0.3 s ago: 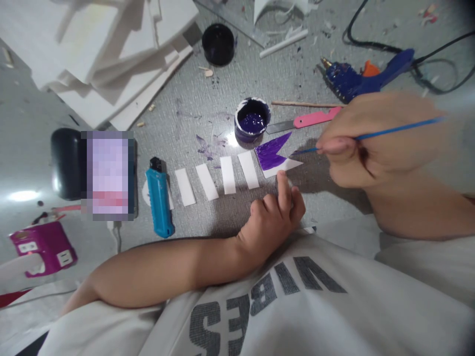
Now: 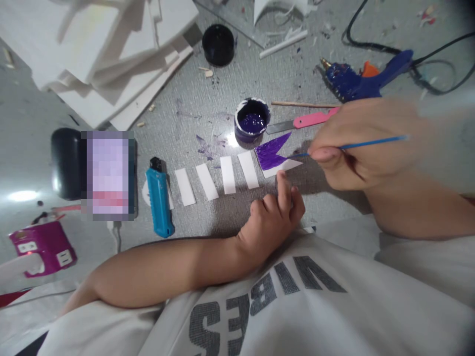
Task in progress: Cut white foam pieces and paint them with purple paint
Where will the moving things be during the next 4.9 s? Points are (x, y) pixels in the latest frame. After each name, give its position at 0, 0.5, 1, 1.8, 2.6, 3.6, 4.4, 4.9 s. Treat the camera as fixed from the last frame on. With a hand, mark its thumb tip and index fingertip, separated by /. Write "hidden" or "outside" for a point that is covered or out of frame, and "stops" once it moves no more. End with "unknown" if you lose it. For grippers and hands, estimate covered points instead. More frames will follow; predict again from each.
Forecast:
thin blue paintbrush: hidden hidden (386, 95) (298, 88) (363, 149) (331, 158) (331, 155) (332, 152)
left hand: (278, 203)/(291, 190) (280, 202)/(291, 190) (283, 211)/(290, 187) (286, 213)/(288, 184) (280, 211)/(294, 186) (279, 203)/(295, 186) stops

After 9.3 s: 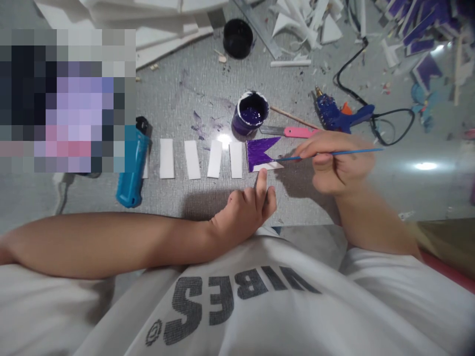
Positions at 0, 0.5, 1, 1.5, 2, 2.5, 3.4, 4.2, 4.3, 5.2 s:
thin blue paintbrush: (325, 154) (343, 152) (318, 153) (321, 155) (337, 154) (319, 158) (325, 163) hidden hidden (346, 109)
right hand: (309, 159)/(290, 159) (323, 153)/(307, 152) (311, 157)/(288, 155) (306, 159)/(291, 159) (319, 157)/(302, 158) (304, 162)/(289, 162) (306, 167)/(290, 169) unknown

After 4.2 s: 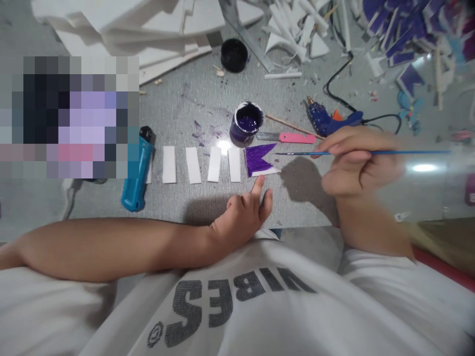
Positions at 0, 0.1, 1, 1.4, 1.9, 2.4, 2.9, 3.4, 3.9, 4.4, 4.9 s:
thin blue paintbrush: hidden hidden (332, 117) (299, 125) (354, 133) (344, 159) (331, 155) (334, 156) (338, 157) (325, 161) (329, 163)

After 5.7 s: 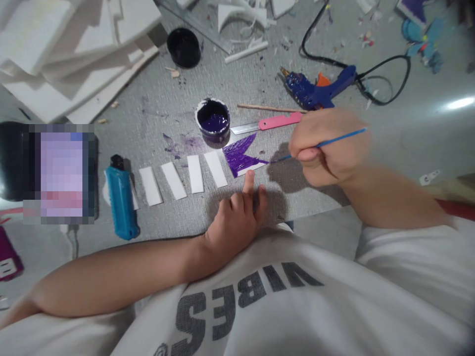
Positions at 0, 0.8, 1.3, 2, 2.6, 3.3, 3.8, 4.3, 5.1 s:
thin blue paintbrush: hidden (312, 144) (322, 138) (308, 143) (315, 141) (293, 154) (293, 151) (293, 149) (294, 155)

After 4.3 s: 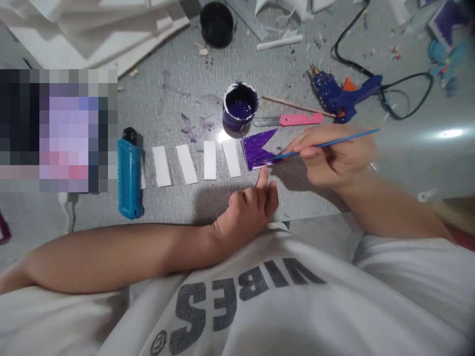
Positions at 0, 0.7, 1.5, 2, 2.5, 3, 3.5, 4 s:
thin blue paintbrush: (319, 146) (321, 151) (336, 151) (328, 153) (320, 154) (334, 142) (345, 125) (314, 144)
left hand: (255, 200)/(270, 185) (254, 198)/(271, 183) (255, 197)/(271, 185) (255, 199)/(272, 185) (254, 201)/(271, 186) (276, 212)/(272, 191) (250, 169)/(235, 149) (249, 166)/(239, 154)
right hand: (294, 152)/(284, 155) (296, 158)/(288, 159) (300, 154)/(296, 160) unknown

